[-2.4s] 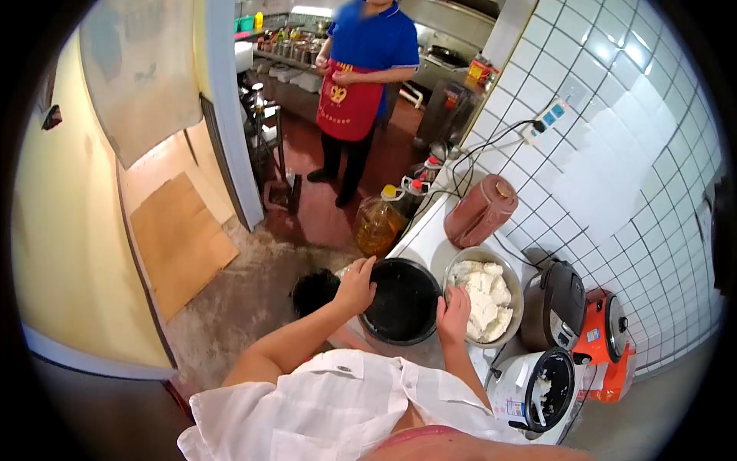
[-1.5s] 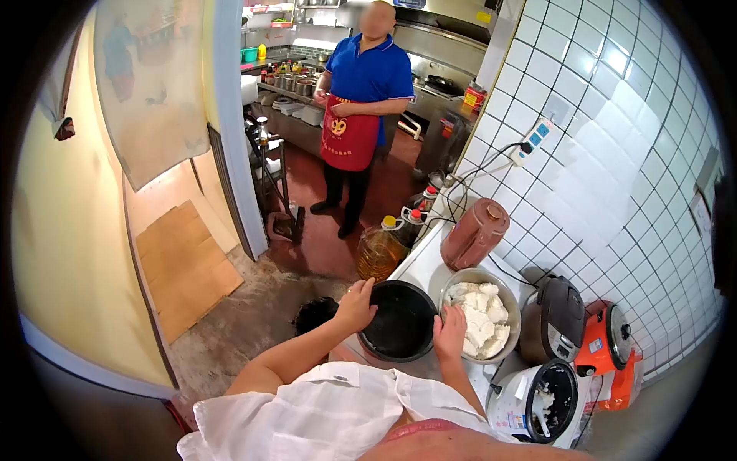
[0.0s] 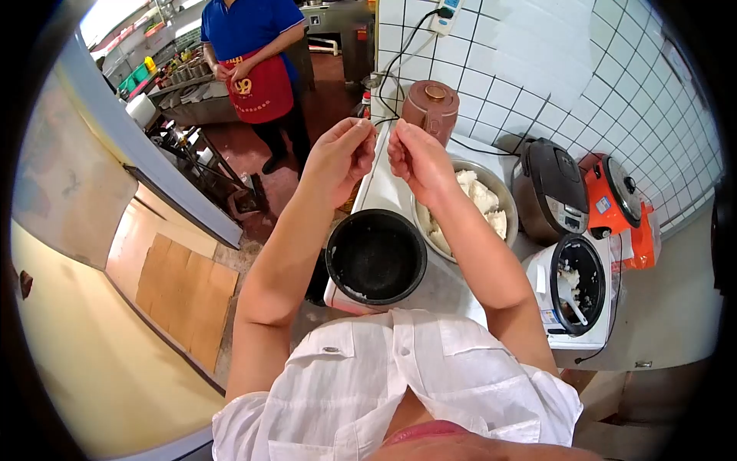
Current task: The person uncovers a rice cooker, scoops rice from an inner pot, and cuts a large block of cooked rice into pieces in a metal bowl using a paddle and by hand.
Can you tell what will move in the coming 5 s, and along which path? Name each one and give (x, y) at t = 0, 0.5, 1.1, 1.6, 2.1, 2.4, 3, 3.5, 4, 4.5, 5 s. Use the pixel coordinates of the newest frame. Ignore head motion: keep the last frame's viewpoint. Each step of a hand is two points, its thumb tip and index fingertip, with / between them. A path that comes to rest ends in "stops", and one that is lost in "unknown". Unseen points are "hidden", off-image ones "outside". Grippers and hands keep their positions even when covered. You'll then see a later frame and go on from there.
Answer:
left hand: (363, 121)/(371, 129) (361, 123)/(368, 135) (354, 120)/(362, 129) (366, 205)/(370, 217) (362, 248)/(360, 247) (361, 246)/(358, 246) (359, 218)/(355, 223) (358, 248)/(356, 246) (358, 247)/(357, 244) (355, 245)/(354, 243) (332, 249)/(318, 231)
right hand: (403, 121)/(395, 143) (388, 120)/(379, 141) (396, 112)/(388, 138) (397, 209)/(394, 228) (402, 241)/(400, 252) (400, 242)/(399, 253) (400, 228)/(399, 235) (421, 239)/(418, 248) (421, 239)/(419, 247) (422, 239)/(419, 247) (425, 234)/(421, 244)

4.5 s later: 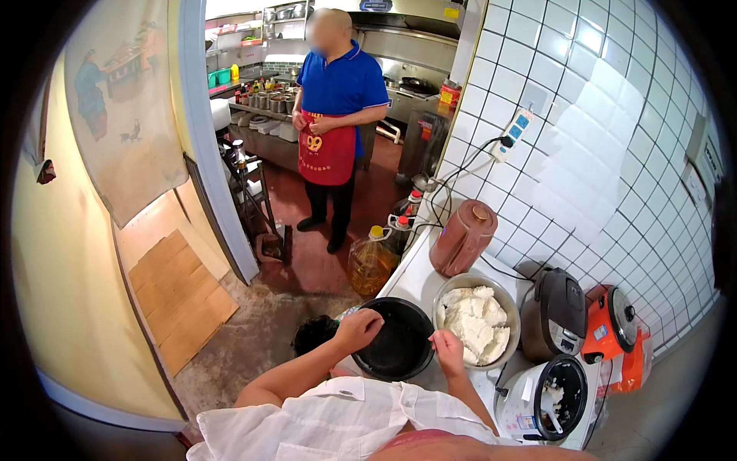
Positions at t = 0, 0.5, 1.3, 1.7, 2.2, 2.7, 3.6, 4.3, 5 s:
left hand: (380, 322)/(379, 320) (356, 320)/(350, 301) (356, 322)/(351, 305) (356, 321)/(352, 305) (356, 322)/(351, 306) (355, 321)/(351, 306) (359, 324)/(358, 302) (372, 229)/(405, 241) (365, 332)/(362, 319)
right hand: (436, 334)/(431, 340) (439, 331)/(433, 338) (440, 329)/(435, 338) (441, 330)/(435, 338) (440, 331)/(434, 339) (440, 331)/(434, 338) (443, 329)/(436, 337) (484, 272)/(459, 262) (431, 353)/(424, 348)

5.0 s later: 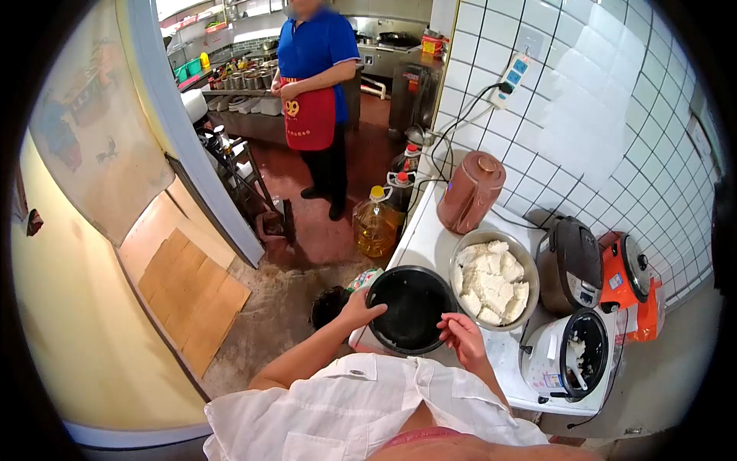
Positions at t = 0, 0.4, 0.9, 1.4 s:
black inner pot: (411, 309) (411, 311) (357, 370) outside
left hand: (382, 305)/(377, 291) (378, 317)/(379, 307) (342, 397)/(340, 386) outside
right hand: (454, 321)/(446, 317) (455, 319)/(447, 315) (418, 332)/(403, 330) (293, 439)/(289, 439)

